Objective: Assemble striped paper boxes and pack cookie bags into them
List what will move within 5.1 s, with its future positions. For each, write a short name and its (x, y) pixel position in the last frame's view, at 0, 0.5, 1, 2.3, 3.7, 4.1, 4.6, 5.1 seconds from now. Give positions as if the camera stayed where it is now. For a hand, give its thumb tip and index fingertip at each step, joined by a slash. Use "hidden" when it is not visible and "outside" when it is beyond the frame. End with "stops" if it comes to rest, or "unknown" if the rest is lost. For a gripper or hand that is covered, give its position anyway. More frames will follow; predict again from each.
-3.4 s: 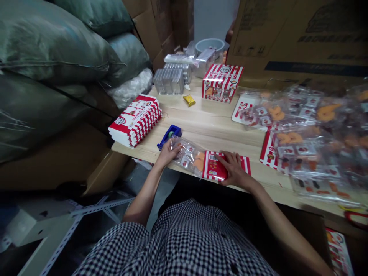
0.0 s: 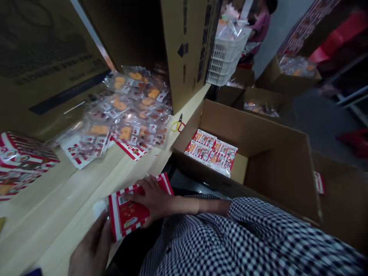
clear plastic cookie bag: (102, 211) (74, 232) (123, 215) (112, 238) (117, 232) stops
red and white striped paper box: (138, 205) (109, 220) (135, 212) (121, 245) (129, 244) (130, 244) (121, 255) (128, 246)
left hand: (110, 224)/(107, 213) (114, 233)/(89, 232) (123, 225)/(121, 224) (93, 260)/(96, 243) (97, 257)/(102, 245) (101, 255)/(102, 245) (99, 256)/(101, 246) (106, 250)/(107, 243)
right hand: (143, 228)/(124, 197) (117, 244)/(121, 187) (135, 199)/(136, 203) (122, 219)/(122, 220) (121, 224)/(124, 213) (121, 222)/(124, 202) (119, 252)/(105, 256) (125, 208)/(122, 207)

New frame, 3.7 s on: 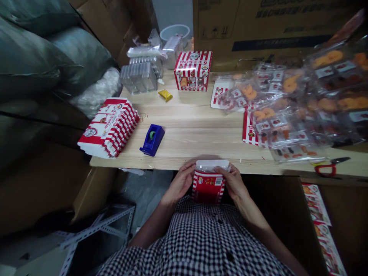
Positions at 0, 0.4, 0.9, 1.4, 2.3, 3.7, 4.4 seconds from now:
red and white striped paper box: (209, 184) (210, 184) (202, 182) (208, 184) (207, 186) stops
left hand: (196, 166)/(199, 162) (198, 168)/(199, 163) (197, 167)/(199, 163) (198, 168)/(200, 165) (199, 176)/(202, 170) (202, 164)/(206, 163) (194, 166)/(198, 163)
right hand: (216, 169)/(218, 163) (218, 168)/(224, 158) (201, 178)/(195, 170) (230, 166)/(224, 160) (219, 177)/(215, 174) (213, 166)/(209, 164) (218, 173)/(212, 166)

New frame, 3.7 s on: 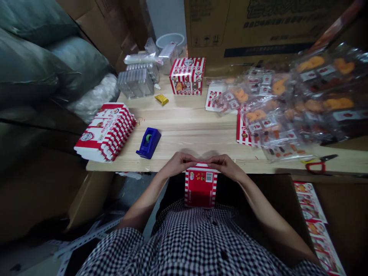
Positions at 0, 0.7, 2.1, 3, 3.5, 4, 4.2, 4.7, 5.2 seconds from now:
red and white striped paper box: (201, 186) (201, 187) (199, 188) (197, 181) (192, 180) (192, 164) (197, 151) (193, 151) (196, 147)
left hand: (197, 164)/(201, 163) (189, 166)/(193, 163) (188, 175)/(191, 170) (170, 162)/(172, 156) (145, 147)/(143, 151) (140, 156)/(141, 159) (138, 158)/(141, 158) (194, 153)/(183, 135) (195, 145)/(185, 133)
right hand: (208, 165)/(204, 164) (212, 172)/(207, 166) (206, 172)/(203, 170) (209, 172)/(204, 166) (207, 176)/(202, 170) (214, 165)/(216, 157) (214, 158)/(211, 152) (203, 155)/(204, 158) (204, 152)/(196, 143)

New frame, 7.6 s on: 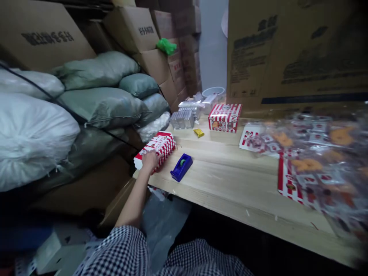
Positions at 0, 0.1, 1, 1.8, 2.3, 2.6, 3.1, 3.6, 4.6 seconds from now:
red and white striped paper box: (154, 146) (154, 148) (232, 202) (240, 210) (228, 212) (230, 216) (230, 217) (234, 220) (233, 210)
left hand: (161, 154)/(156, 152) (160, 156)/(156, 157) (221, 194)/(222, 182) (235, 207)/(231, 187) (225, 193)/(222, 185) (224, 193)/(221, 182) (224, 199)/(223, 183) (223, 200)/(224, 184) (220, 199)/(223, 188)

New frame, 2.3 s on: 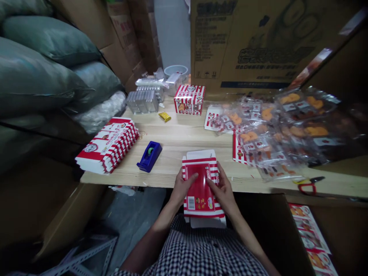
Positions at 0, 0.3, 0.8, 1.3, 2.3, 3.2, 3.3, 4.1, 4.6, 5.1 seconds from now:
red and white striped paper box: (202, 189) (203, 191) (204, 193) (208, 195) (205, 186) (201, 185) (202, 186) (199, 194) (197, 198) (196, 199)
left hand: (198, 173)/(194, 166) (197, 174)/(193, 163) (198, 179)/(195, 164) (197, 180)/(196, 165) (193, 179)/(194, 168) (190, 187)/(191, 175) (189, 183)/(189, 170) (186, 175)/(187, 170) (184, 169)/(185, 173) (184, 173)/(186, 163)
right hand: (210, 178)/(218, 162) (208, 184)/(217, 165) (210, 184)/(217, 166) (210, 188)/(214, 175) (216, 182)/(218, 165) (210, 195)/(217, 173) (210, 196)/(218, 174) (208, 176)/(207, 169) (207, 171)/(206, 172) (207, 172)/(207, 160)

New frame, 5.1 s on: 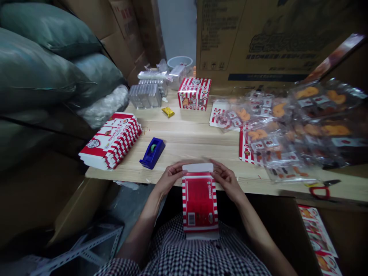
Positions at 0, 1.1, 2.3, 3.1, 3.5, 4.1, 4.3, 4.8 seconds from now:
red and white striped paper box: (200, 200) (202, 204) (202, 208) (203, 210) (204, 200) (201, 207) (199, 207) (191, 198)
left hand: (187, 172)/(189, 162) (198, 174)/(201, 172) (205, 177)/(203, 179) (194, 186)/(199, 178) (191, 178)/(196, 174) (191, 188)/(194, 183) (188, 186)/(191, 180) (175, 170)/(175, 161)
right hand: (212, 172)/(211, 160) (211, 174)/(210, 175) (214, 179)/(210, 177) (220, 190)/(215, 185) (215, 184)/(211, 175) (213, 195)/(209, 186) (214, 194)/(211, 184) (207, 180)/(201, 175)

